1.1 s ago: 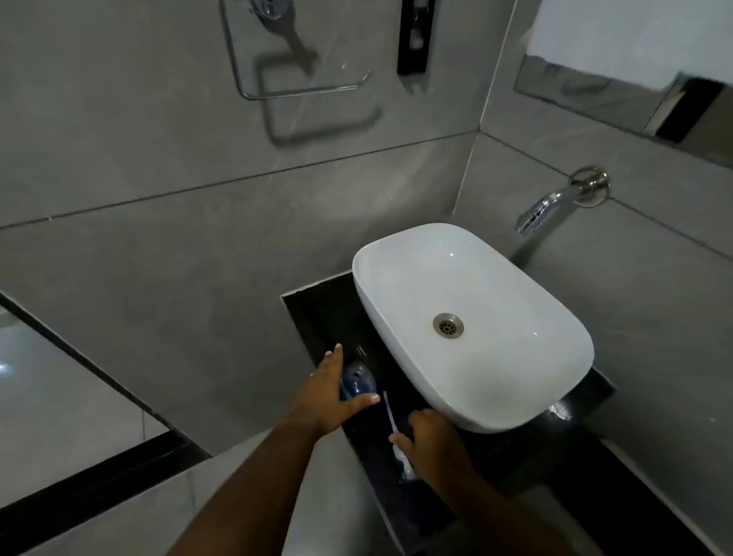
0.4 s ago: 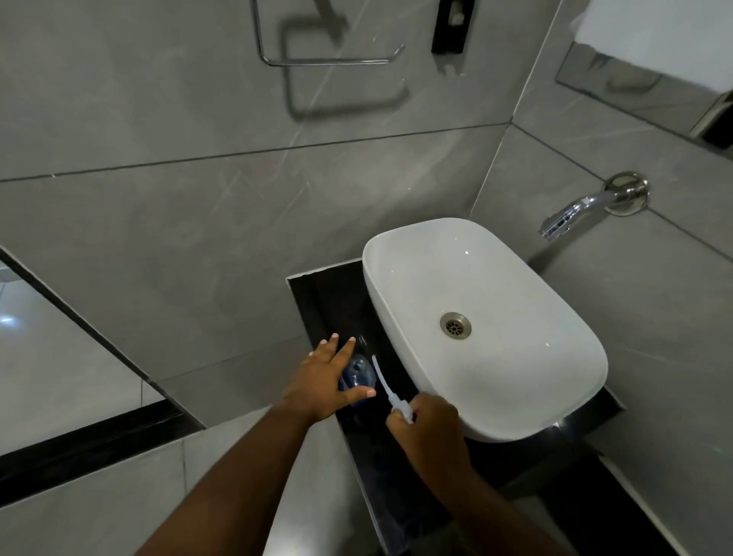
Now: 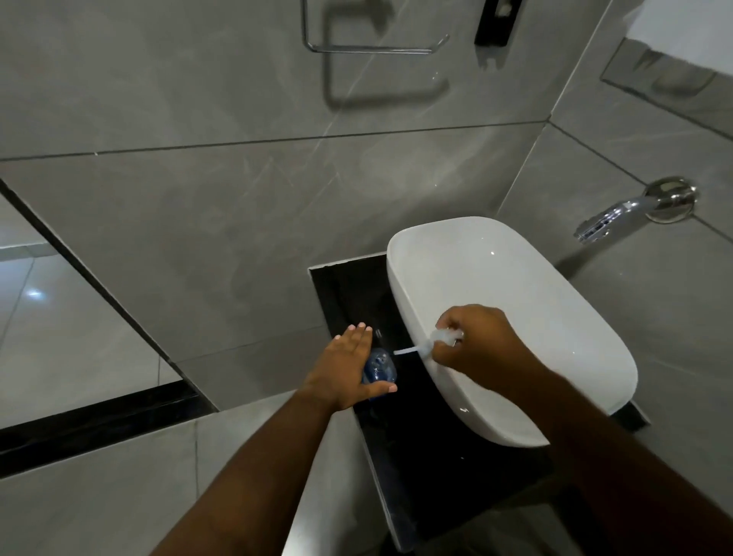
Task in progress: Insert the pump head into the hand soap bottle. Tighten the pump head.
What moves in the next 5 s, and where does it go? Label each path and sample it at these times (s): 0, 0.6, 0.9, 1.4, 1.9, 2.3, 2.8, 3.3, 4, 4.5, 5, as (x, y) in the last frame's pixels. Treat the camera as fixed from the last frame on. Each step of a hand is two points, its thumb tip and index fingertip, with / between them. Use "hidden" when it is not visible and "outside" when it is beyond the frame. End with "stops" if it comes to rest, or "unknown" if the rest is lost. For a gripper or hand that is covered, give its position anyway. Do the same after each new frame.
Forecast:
white pump head with tube: (439, 339) (400, 328) (400, 332) (381, 352) stops
right hand: (437, 344)/(441, 337) (395, 335)/(397, 320) (393, 338)/(396, 325) (375, 359)/(374, 341) (378, 365)/(375, 345) (383, 362)/(376, 343) (384, 364)/(385, 352) (381, 363)/(382, 343) (384, 364)/(382, 350) (381, 364)/(385, 362) (373, 368)/(378, 354)

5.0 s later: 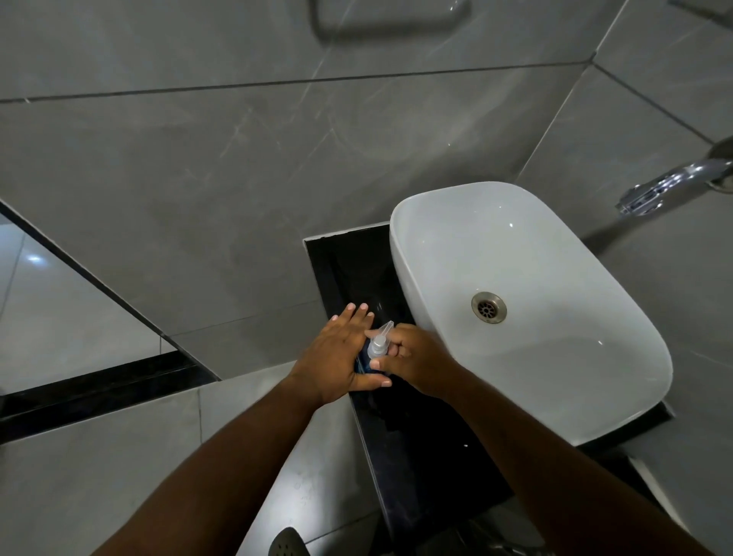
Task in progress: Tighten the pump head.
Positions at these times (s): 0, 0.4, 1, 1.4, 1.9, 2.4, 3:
blue hand soap bottle: (369, 360) (369, 361) (374, 361) (374, 361) (374, 362) (360, 344) (323, 239)
white pump head with tube: (380, 342) (381, 340) (380, 336) (374, 345) (377, 344) (367, 326) (321, 213)
left hand: (391, 378)/(373, 311) (392, 377)/(373, 312) (392, 376)/(371, 306) (392, 377)/(372, 308) (392, 376)/(371, 306) (383, 360)/(359, 310) (332, 243)/(323, 222)
right hand: (371, 358)/(377, 341) (368, 354)/(371, 347) (367, 339)/(387, 353) (389, 342)/(384, 342) (376, 352)/(376, 315) (373, 340)/(370, 332) (331, 229)/(329, 226)

